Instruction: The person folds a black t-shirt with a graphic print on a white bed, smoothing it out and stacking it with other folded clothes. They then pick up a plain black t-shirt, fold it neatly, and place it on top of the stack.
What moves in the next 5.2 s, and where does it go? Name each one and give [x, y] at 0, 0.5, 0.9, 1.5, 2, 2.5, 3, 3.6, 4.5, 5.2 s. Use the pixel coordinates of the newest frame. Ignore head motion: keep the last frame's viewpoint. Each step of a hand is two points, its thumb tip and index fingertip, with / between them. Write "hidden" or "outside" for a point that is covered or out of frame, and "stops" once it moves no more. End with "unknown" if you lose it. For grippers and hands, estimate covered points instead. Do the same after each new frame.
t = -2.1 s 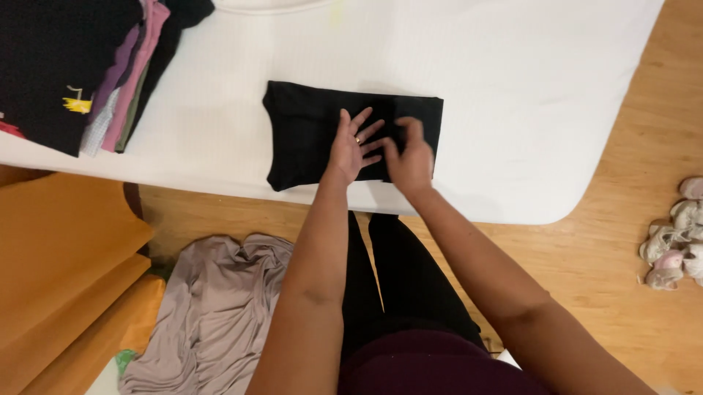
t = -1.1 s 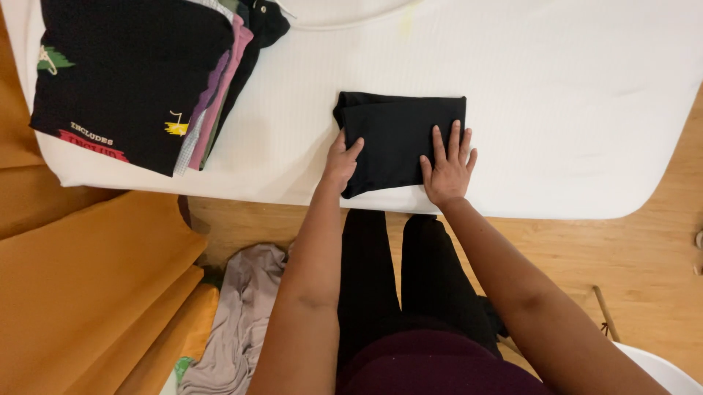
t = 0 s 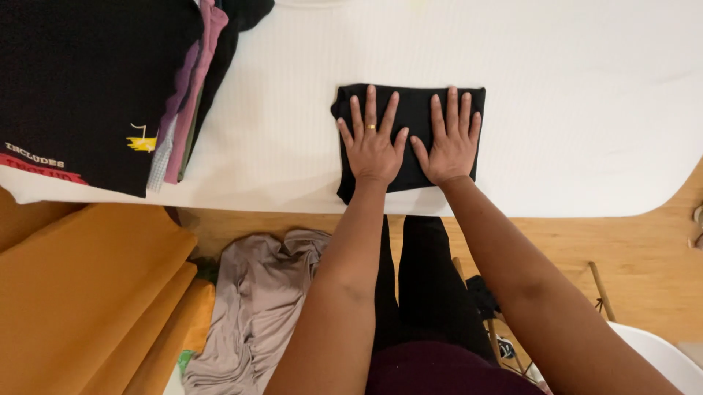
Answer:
black t-shirt with ACTIVE logo: [409, 139] [415, 140] [409, 147] [413, 136] [381, 129] [432, 147] [413, 241] [316, 260] [179, 241] [63, 232]
left hand: [407, 128]/[397, 93] [395, 124]/[352, 95] [418, 143]/[411, 109] [432, 129]/[395, 98] [426, 101]/[399, 102] [435, 61]/[477, 57] [375, 121]/[508, 146] [171, 319]/[230, 372] [6, 170]/[39, 149] outside
right hand: [413, 134]/[439, 93] [445, 132]/[493, 95] [422, 139]/[439, 104] [465, 123]/[487, 117] [393, 174]/[395, 152] [429, 271]/[402, 249] [486, 266]/[501, 199] [449, 225]/[397, 190] [334, 212]/[261, 220] [110, 259]/[98, 224]

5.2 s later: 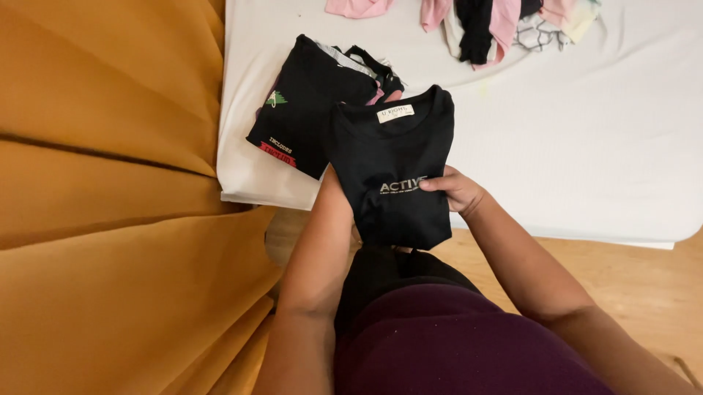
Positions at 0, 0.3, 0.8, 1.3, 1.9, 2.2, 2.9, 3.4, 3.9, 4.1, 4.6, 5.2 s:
black t-shirt with ACTIVE logo: [393, 170] [394, 172] [362, 102] [337, 121] [331, 120] [334, 128] [342, 126] [342, 133] [346, 138] [352, 146] stops
left hand: [328, 112]/[358, 100] [316, 155]/[354, 142] [328, 105]/[337, 67] [308, 119]/[295, 103] [302, 118]/[292, 81] [307, 133]/[290, 95] [310, 150]/[295, 114] [361, 141]/[366, 117] [359, 150]/[360, 123] [377, 158]/[383, 134] [442, 185]/[449, 156] [514, 225]/[525, 195]
right hand: [422, 183]/[405, 171] [410, 174]/[398, 158] [372, 129]/[374, 109] [347, 132]/[357, 124] [342, 133]/[360, 113] [351, 148]/[375, 123] [345, 176]/[371, 153] [339, 163]/[363, 133] [344, 176]/[367, 139] [371, 179]/[385, 144] [446, 187]/[453, 154] [504, 228]/[527, 195]

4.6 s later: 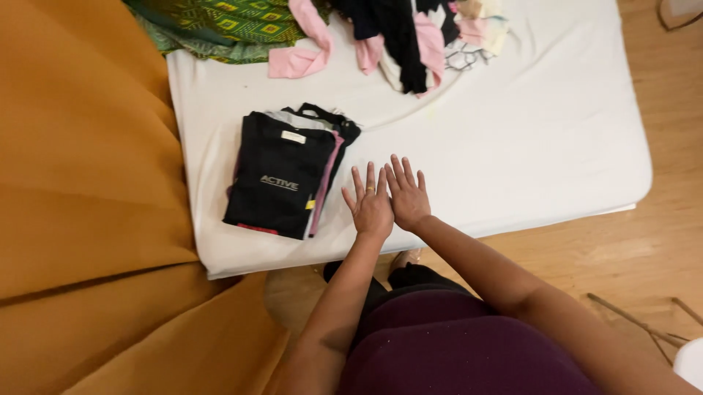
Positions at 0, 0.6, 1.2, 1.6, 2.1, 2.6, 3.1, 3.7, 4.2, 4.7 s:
black t-shirt with gray graphic print: [401, 42] [401, 42] [401, 42] [401, 42] [401, 42] [401, 42] [401, 42] [412, 55] [439, 59] [481, 120]
left hand: [384, 195]/[384, 167] [453, 220]/[456, 189] [500, 212]/[498, 180] [541, 209]/[531, 180] [522, 195]/[512, 171] [476, 148]/[468, 125] [436, 85]/[429, 68] [434, 82]/[433, 82] [508, 159]/[507, 154] [567, 226]/[570, 220]
right hand: [390, 196]/[389, 164] [448, 225]/[460, 189] [490, 217]/[504, 180] [534, 216]/[539, 179] [515, 206]/[517, 171] [472, 153]/[474, 121] [435, 93]/[433, 66] [434, 74]/[432, 52] [475, 122]/[468, 106] [518, 189]/[509, 183]

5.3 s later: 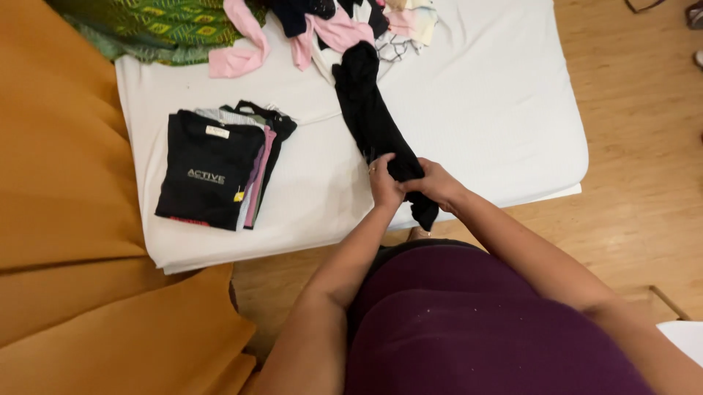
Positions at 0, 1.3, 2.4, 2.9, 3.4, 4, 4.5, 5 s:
black t-shirt with gray graphic print: [376, 126] [410, 144] [390, 133] [346, 112] [360, 142] [370, 136] [388, 150] [373, 155]
left hand: [399, 171]/[391, 152] [406, 124]/[390, 96] [363, 107]/[370, 89] [267, 77]/[266, 79] [282, 82]/[289, 71] [317, 115]/[319, 55] [375, 112]/[379, 51] [353, 112]/[371, 60]
right hand: [404, 183]/[403, 168] [469, 129]/[460, 128] [434, 127]/[423, 111] [450, 90]/[435, 72] [430, 110]/[407, 55] [411, 116]/[390, 66] [406, 132]/[373, 94] [397, 162]/[369, 145]

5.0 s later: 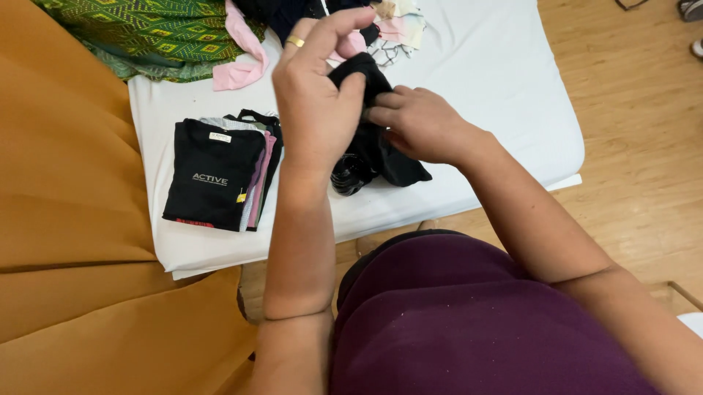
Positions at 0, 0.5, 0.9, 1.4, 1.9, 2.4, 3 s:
black t-shirt with gray graphic print: [371, 137] [366, 125] [369, 132] [379, 151] [388, 133] [379, 149] [377, 133]
left hand: [349, 74]/[363, 16] [280, 64]/[282, 24] [292, 86]/[304, 72] [382, 104]/[372, 76] [393, 77]/[391, 66] [395, 118]/[375, 99] [379, 82]/[373, 63]
right hand: [394, 134]/[367, 119] [402, 128]/[407, 112] [424, 88]/[413, 59] [405, 109]/[393, 101] [402, 77]/[400, 65] [397, 99]/[396, 95] [425, 113]/[408, 113]

